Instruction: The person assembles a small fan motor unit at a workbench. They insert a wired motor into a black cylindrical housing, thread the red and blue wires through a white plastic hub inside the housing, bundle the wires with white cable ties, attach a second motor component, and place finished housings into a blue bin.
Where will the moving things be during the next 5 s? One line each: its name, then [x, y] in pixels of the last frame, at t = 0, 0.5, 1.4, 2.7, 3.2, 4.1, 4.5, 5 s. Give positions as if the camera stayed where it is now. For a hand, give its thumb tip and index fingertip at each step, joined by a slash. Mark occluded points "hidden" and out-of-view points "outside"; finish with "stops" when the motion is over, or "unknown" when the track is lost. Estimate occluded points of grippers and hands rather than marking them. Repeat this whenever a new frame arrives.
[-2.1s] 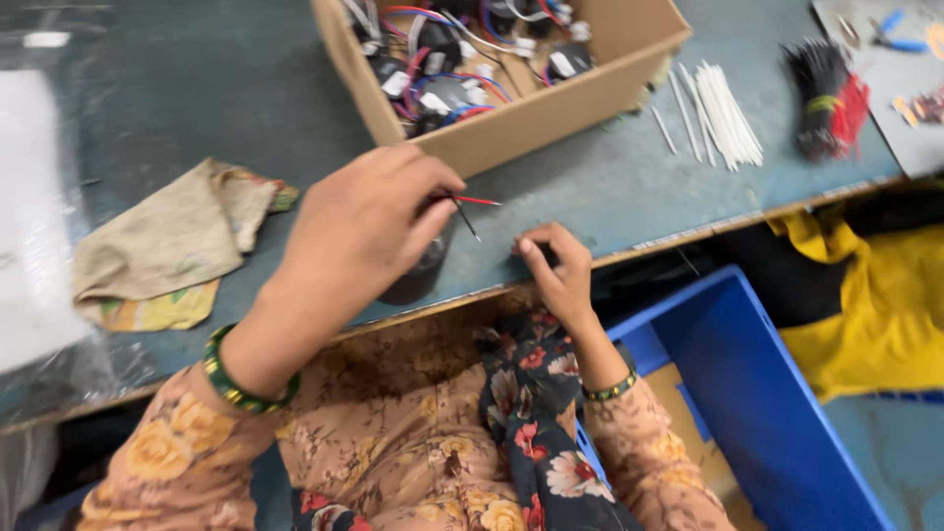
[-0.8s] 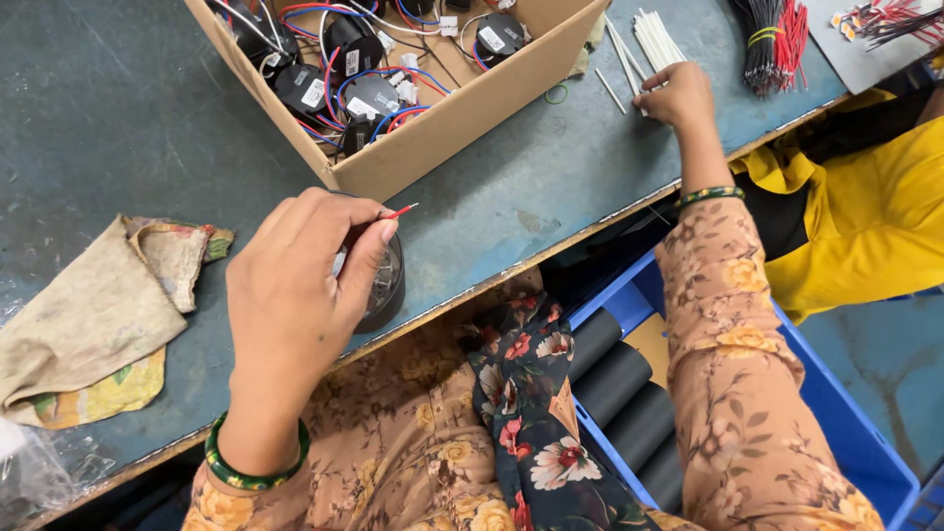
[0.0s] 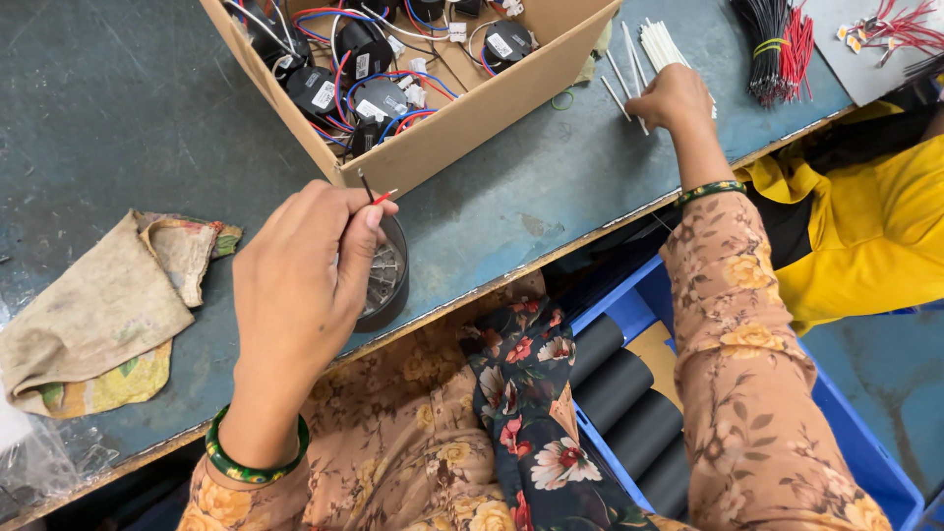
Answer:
black cylindrical housing: [373, 280] [376, 278] [382, 273] [382, 280] [377, 279] [369, 281] [372, 269] [383, 261]
white sleeve tube: [640, 65] [640, 59] [577, 129] [560, 110] [544, 128] [401, 178] [371, 117] [396, 120]
white sleeve tube: hidden hidden [629, 141] [585, 109] [582, 114] [499, 225] [597, 133] [545, 167]
left hand: [379, 210]/[376, 212] [388, 208]/[375, 209] [396, 206]/[384, 199] [418, 217]/[403, 208] [399, 209]/[393, 189] [397, 210]/[383, 192] [383, 167]/[362, 157] [398, 175]/[369, 165]
right hand: [634, 109]/[645, 104] [635, 103]/[642, 100] [556, 157]/[555, 156] [486, 163]/[491, 145] [446, 179]/[451, 159] [421, 197]/[412, 172] [486, 194]/[480, 174] [473, 215]/[467, 205]

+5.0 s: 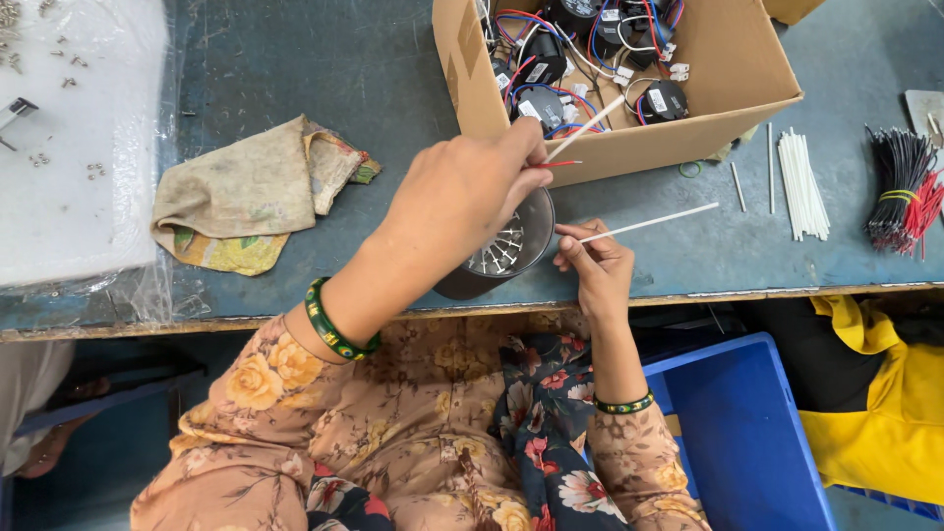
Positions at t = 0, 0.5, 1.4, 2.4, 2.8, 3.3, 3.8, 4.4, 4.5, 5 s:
black cylindrical housing: [500, 243] [500, 244] [497, 244] [486, 220] [486, 217] [491, 219] [489, 221] [483, 222] [483, 221] [479, 227]
white sleeve tube: [584, 128] [580, 179] [572, 187] [543, 162] stops
white sleeve tube: [647, 223] [646, 228] [627, 224] [679, 255] [678, 228] [683, 217] [668, 210] [682, 181] [668, 185] [641, 177]
left hand: [548, 175]/[527, 157] [532, 204]/[520, 190] [547, 209]/[526, 192] [535, 221]/[523, 209] [535, 227]/[524, 211] [537, 224]/[528, 210] [539, 221]/[531, 208] [506, 286]/[506, 233] [510, 283]/[508, 235] [476, 278]/[456, 205]
right hand: [562, 240]/[558, 229] [559, 243]/[558, 230] [570, 229]/[561, 221] [640, 244]/[624, 230] [641, 227]/[625, 217] [635, 221]/[618, 213] [573, 210]/[571, 210] [547, 212]/[551, 213] [540, 222]/[544, 223] [510, 228]/[518, 221]

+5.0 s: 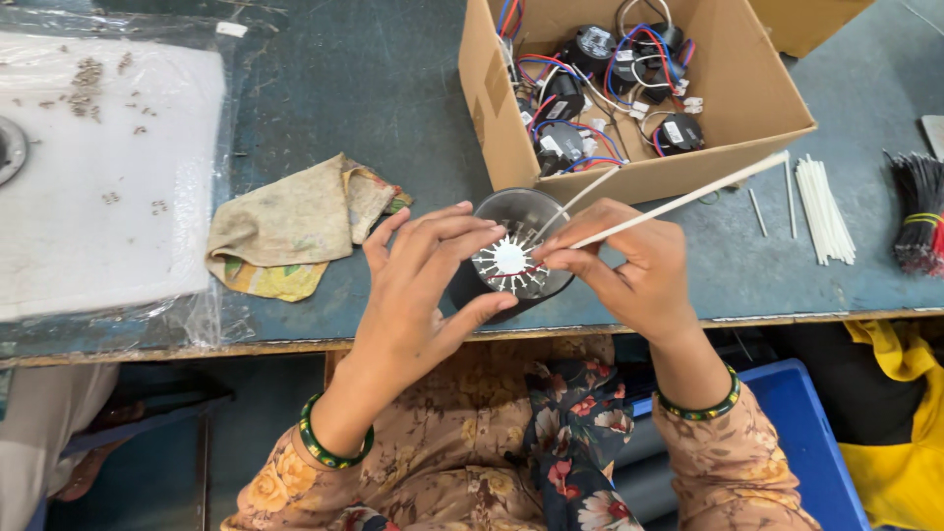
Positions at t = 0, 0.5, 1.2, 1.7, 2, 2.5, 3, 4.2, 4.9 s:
black cylindrical housing: [518, 254] [523, 254] [524, 242] [536, 258] [527, 254] [516, 240] [511, 227] [515, 260] [527, 270]
white sleeve tube: [676, 204] [573, 227] [548, 245] [530, 257] [534, 252] [527, 273] [524, 276] [540, 265] [531, 262]
left hand: [515, 302]/[497, 233] [538, 246]/[566, 208] [516, 226]/[516, 215] [545, 267]/[552, 232] [527, 251]/[535, 234] [534, 291]/[518, 257] [521, 275]/[519, 251] [533, 264]/[537, 252] [559, 257]/[564, 227]
right hand: [547, 254]/[554, 248] [529, 256]/[536, 231] [610, 247]/[609, 254] [562, 278]/[559, 279] [562, 277]/[558, 279] [649, 92]/[656, 90] [627, 115]/[635, 108] unknown

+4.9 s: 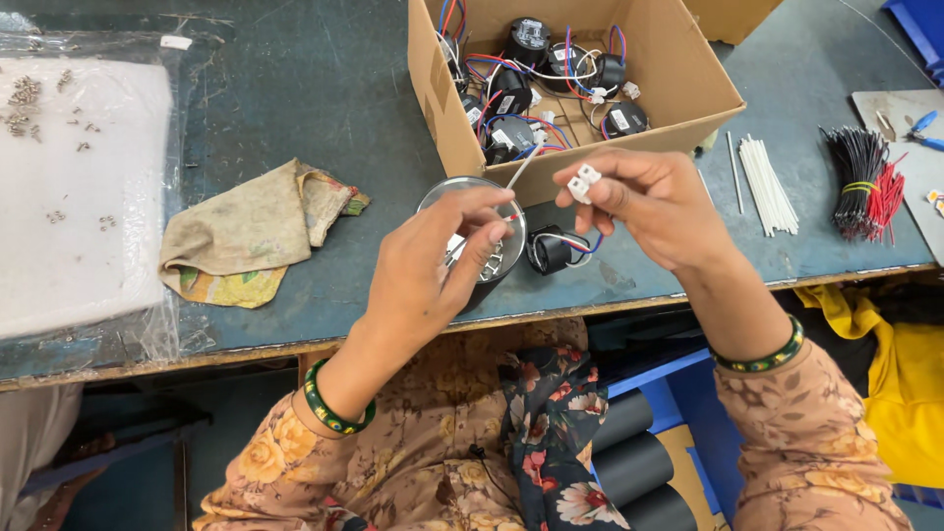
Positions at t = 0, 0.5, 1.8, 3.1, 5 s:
white sleeve tube: [521, 170] [521, 170] [521, 170] [520, 217] [505, 201]
white sleeve tube: [472, 236] [469, 225] [477, 234] hidden [496, 216]
left hand: [499, 229]/[500, 199] [499, 225]/[497, 210] [502, 239]/[491, 228] [515, 214]/[523, 208] [499, 230]/[501, 210]
right hand: [590, 186]/[565, 179] [564, 206]/[543, 198] [526, 237]/[523, 221] [562, 222]/[546, 215] [706, 192]/[763, 146]

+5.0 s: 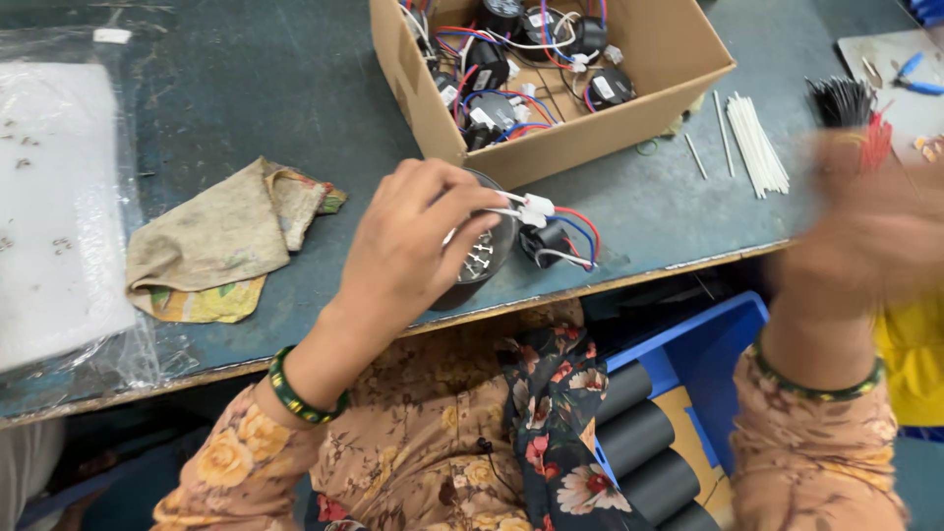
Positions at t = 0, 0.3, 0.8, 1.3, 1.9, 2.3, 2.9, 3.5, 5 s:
white sleeve tube: [501, 195] [538, 254] [538, 254] [538, 254] [538, 254] [538, 254] [538, 254] hidden hidden
white sleeve tube: [494, 212] [538, 263] [538, 263] [538, 263] [538, 263] [538, 263] [538, 263] hidden hidden
round black motor with wires and white connector: [544, 240] [544, 240] [563, 257] [561, 274] [564, 323] [576, 333] hidden hidden [624, 257]
left hand: [495, 222]/[496, 201] [469, 252]/[471, 223] [555, 324]/[564, 289] [520, 355]/[527, 347] [555, 374]/[552, 331] [599, 383]/[594, 358] [672, 435]/[695, 409] outside [618, 202]/[624, 179]
right hand: [710, 166]/[773, 114] [635, 220]/[632, 198] [576, 274]/[576, 236] [552, 261]/[543, 232] [578, 284]/[541, 293] [565, 290]/[540, 294] [585, 333]/[552, 297] [719, 365]/[684, 327] [694, 173]/[567, 190]

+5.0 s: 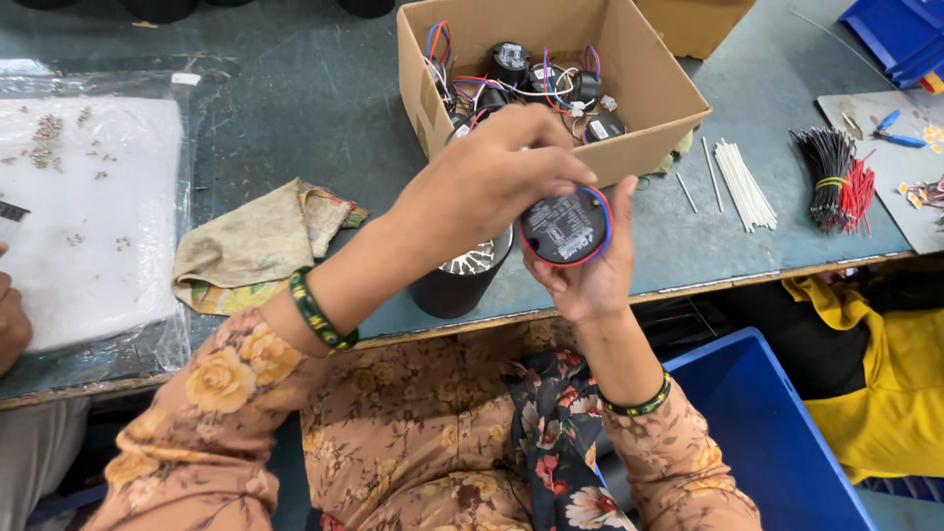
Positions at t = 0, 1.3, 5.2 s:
black cylindrical housing: [459, 265] [459, 265] outside
round black motor with wires and white connector: [565, 224] [463, 191] hidden
left hand: [573, 197]/[578, 179] [459, 240]/[482, 148] [331, 240]/[329, 204]
right hand: [644, 184]/[542, 199] [485, 219]/[499, 158] outside

